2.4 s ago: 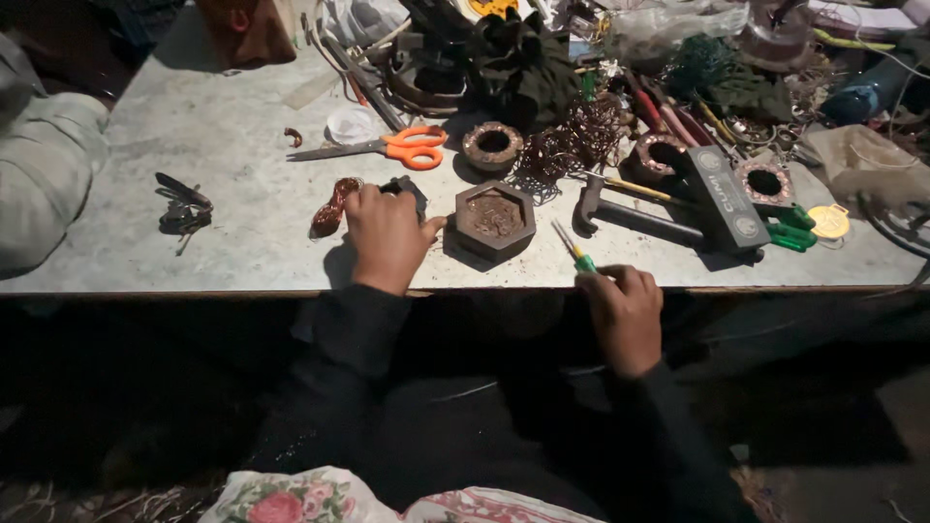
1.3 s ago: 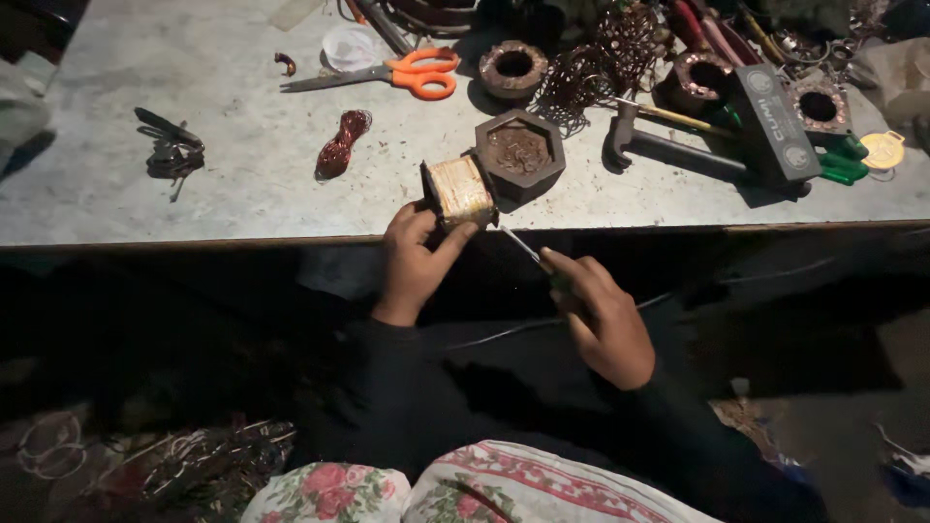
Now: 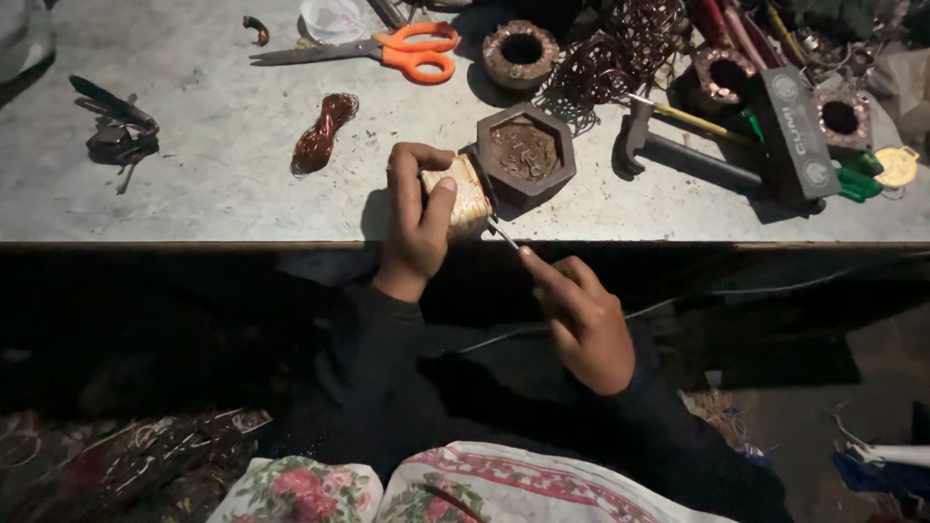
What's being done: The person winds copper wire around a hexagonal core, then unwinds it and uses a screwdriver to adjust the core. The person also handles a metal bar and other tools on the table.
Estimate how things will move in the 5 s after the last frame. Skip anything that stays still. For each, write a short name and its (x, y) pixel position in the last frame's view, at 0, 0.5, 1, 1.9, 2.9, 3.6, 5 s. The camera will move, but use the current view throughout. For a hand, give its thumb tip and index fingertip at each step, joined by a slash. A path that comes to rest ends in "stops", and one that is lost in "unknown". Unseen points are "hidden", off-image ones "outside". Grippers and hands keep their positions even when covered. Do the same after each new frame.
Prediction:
small transformer coil wrapped in cream tape: (459, 195) (463, 193) (466, 191) (456, 184) (466, 189) (461, 191) (425, 182)
green-handled screwdriver: (526, 257) (528, 251) (528, 238) (490, 225) (513, 277) (530, 269) (535, 278)
left hand: (447, 183)/(442, 162) (448, 183)/(440, 159) (448, 176)/(442, 157) (437, 162)/(435, 124) (461, 170)/(459, 132) (472, 211)/(425, 149) (417, 159)/(390, 163)
right hand: (556, 308)/(526, 250) (556, 301)/(525, 243) (543, 271)/(511, 219) (490, 235)/(474, 194) (529, 324)/(511, 259) (549, 320)/(531, 251) (554, 326)/(530, 261)

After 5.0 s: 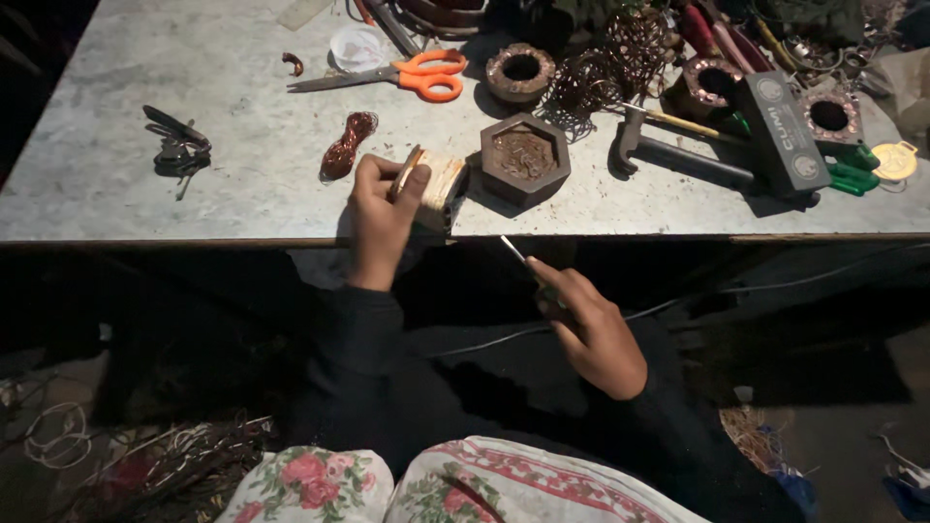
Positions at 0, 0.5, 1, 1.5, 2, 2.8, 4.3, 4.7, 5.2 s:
small transformer coil wrapped in cream tape: (434, 187) (443, 192) (440, 204) (459, 216) (468, 214) (463, 205) (462, 206) (459, 204) (459, 198)
green-handled screwdriver: (538, 273) (531, 273) (521, 268) (528, 263) (526, 248) (523, 245) (528, 222) (531, 220) (514, 239)
left hand: (426, 166)/(402, 171) (423, 187)/(417, 205) (431, 186)/(433, 197) (459, 177)/(453, 205) (472, 169)/(458, 203) (454, 165)/(454, 189) (483, 226)/(436, 174) (484, 224)/(434, 175) (487, 218)/(434, 170)
right hand: (558, 320)/(532, 256) (550, 315)/(527, 256) (552, 320)/(515, 254) (549, 308)/(520, 248) (543, 290)/(521, 236) (537, 290)/(519, 233) (537, 254)/(516, 216) (527, 239)/(508, 207) (503, 255)/(509, 226)

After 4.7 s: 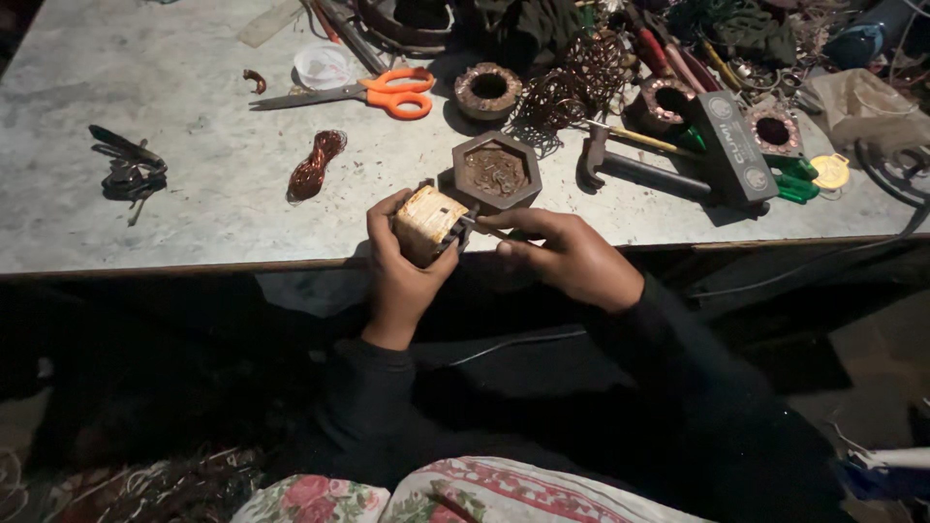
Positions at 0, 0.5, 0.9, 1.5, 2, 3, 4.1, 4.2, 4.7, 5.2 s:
green-handled screwdriver: (501, 235) (485, 254) (504, 252) (506, 231) (505, 248) (490, 237) (495, 236) (495, 232) (484, 220) (486, 236)
right hand: (499, 253)/(479, 224) (475, 271)/(479, 242) (509, 281)/(492, 235) (508, 259)/(495, 215) (517, 281)/(496, 238) (504, 266)/(479, 228) (506, 266)/(486, 221) (509, 261)/(485, 219) (495, 248)/(461, 213) (484, 256)/(475, 221)

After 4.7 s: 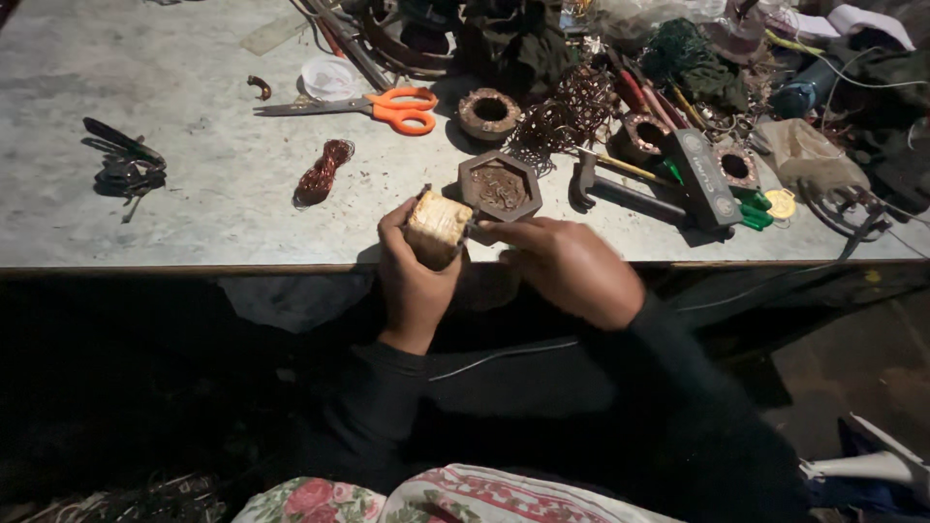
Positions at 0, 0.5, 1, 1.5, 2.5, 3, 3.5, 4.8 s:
green-handled screwdriver: (503, 235) (499, 252) (504, 261) (498, 248) (486, 251) (510, 239) (495, 238) (503, 245)
left hand: (460, 244)/(411, 202) (464, 245)/(412, 202) (466, 246)/(417, 199) (462, 239)/(411, 190) (465, 238)/(422, 197) (469, 241)/(423, 194) (467, 242)/(424, 195) (475, 247)/(434, 194)
right hand: (511, 262)/(481, 228) (496, 271)/(490, 236) (494, 275)/(489, 239) (490, 261)/(486, 231) (478, 271)/(486, 235) (512, 270)/(501, 230) (494, 253)/(482, 224) (491, 255)/(497, 237)

